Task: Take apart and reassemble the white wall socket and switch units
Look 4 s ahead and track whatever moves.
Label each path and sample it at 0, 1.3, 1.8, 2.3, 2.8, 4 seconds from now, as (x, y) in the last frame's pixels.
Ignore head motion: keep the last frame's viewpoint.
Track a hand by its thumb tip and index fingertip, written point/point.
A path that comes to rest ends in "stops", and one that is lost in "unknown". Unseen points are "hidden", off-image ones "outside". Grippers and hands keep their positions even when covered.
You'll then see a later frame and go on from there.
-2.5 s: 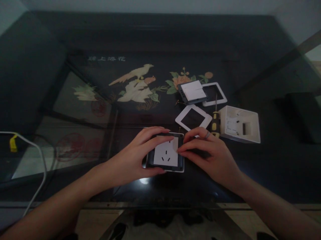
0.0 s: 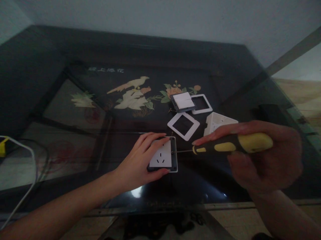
yellow and black screwdriver: (226, 145) (203, 150) (205, 151) (200, 136) (204, 143) (209, 149)
right hand: (226, 147)/(217, 127) (192, 161)/(184, 152) (183, 163)/(186, 148) (197, 144)/(179, 125) (194, 148)/(181, 140) (191, 159)/(188, 148)

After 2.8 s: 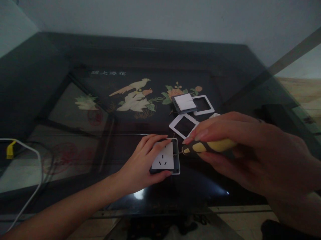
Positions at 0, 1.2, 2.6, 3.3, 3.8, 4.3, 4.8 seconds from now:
yellow and black screwdriver: (206, 147) (209, 153) hidden (198, 154) (199, 152) (200, 150) (195, 155)
right hand: (196, 150)/(183, 143) (193, 162)/(190, 150) unknown

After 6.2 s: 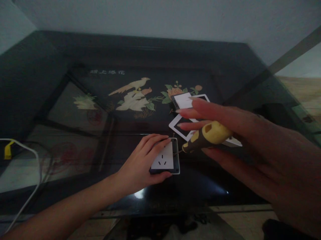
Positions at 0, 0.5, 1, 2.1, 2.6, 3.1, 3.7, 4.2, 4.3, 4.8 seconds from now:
yellow and black screwdriver: (205, 137) (207, 139) (206, 136) (206, 136) (205, 135) (203, 137) (200, 147) (196, 155) (199, 148) (194, 142)
right hand: (206, 144)/(183, 107) (213, 152)/(190, 113) (213, 149)/(191, 120) (215, 149)/(187, 105) (216, 145)/(190, 105) (203, 151)/(185, 115) (192, 166)/(176, 133) (187, 162)/(181, 143) (187, 162)/(178, 136) (193, 152)/(172, 124)

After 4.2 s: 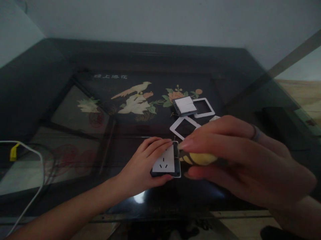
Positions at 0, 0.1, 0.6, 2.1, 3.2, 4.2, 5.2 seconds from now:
yellow and black screwdriver: (196, 158) (198, 152) (193, 146) (180, 128) stops
white wall socket in mounting box: (165, 160) (164, 160) (165, 160) (169, 167) (173, 167) (177, 161) (177, 160)
small metal screw: (175, 138) (175, 138) (175, 138) (175, 138) (180, 143) (168, 147) (171, 151)
left hand: (170, 175)/(174, 145) (169, 174)/(173, 145) (169, 175)/(173, 144) (168, 137)/(166, 140) (164, 147)/(166, 146) (165, 156)/(167, 156) (167, 160)/(168, 160)
right hand: (187, 166)/(181, 147) (187, 165)/(179, 140) (193, 155)/(172, 129) (191, 139)/(177, 129) (177, 183)/(168, 155) (174, 175)/(169, 150) (174, 176)/(169, 150)

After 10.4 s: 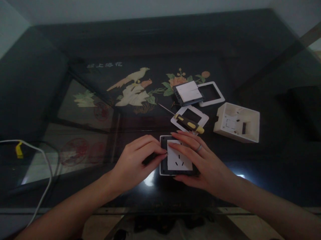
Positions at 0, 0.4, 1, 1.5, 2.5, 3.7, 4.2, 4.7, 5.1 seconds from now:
yellow and black screwdriver: (185, 121) (185, 121) (185, 121) (185, 121) (178, 90) (117, 123) (120, 130) (145, 134) (174, 138)
left hand: (164, 153)/(165, 156) (164, 153)/(165, 156) (164, 155)/(166, 156) (162, 150)/(165, 150) (177, 107)/(180, 86) (133, 126)/(101, 95) (139, 137)/(98, 103) unknown
right hand: (175, 174)/(167, 146) (174, 175)/(168, 146) (174, 175)/(168, 146) (174, 175)/(168, 146) (176, 182)/(172, 146) (174, 175)/(170, 143) (174, 175)/(169, 143) (176, 172)/(169, 143) (177, 172)/(169, 144)

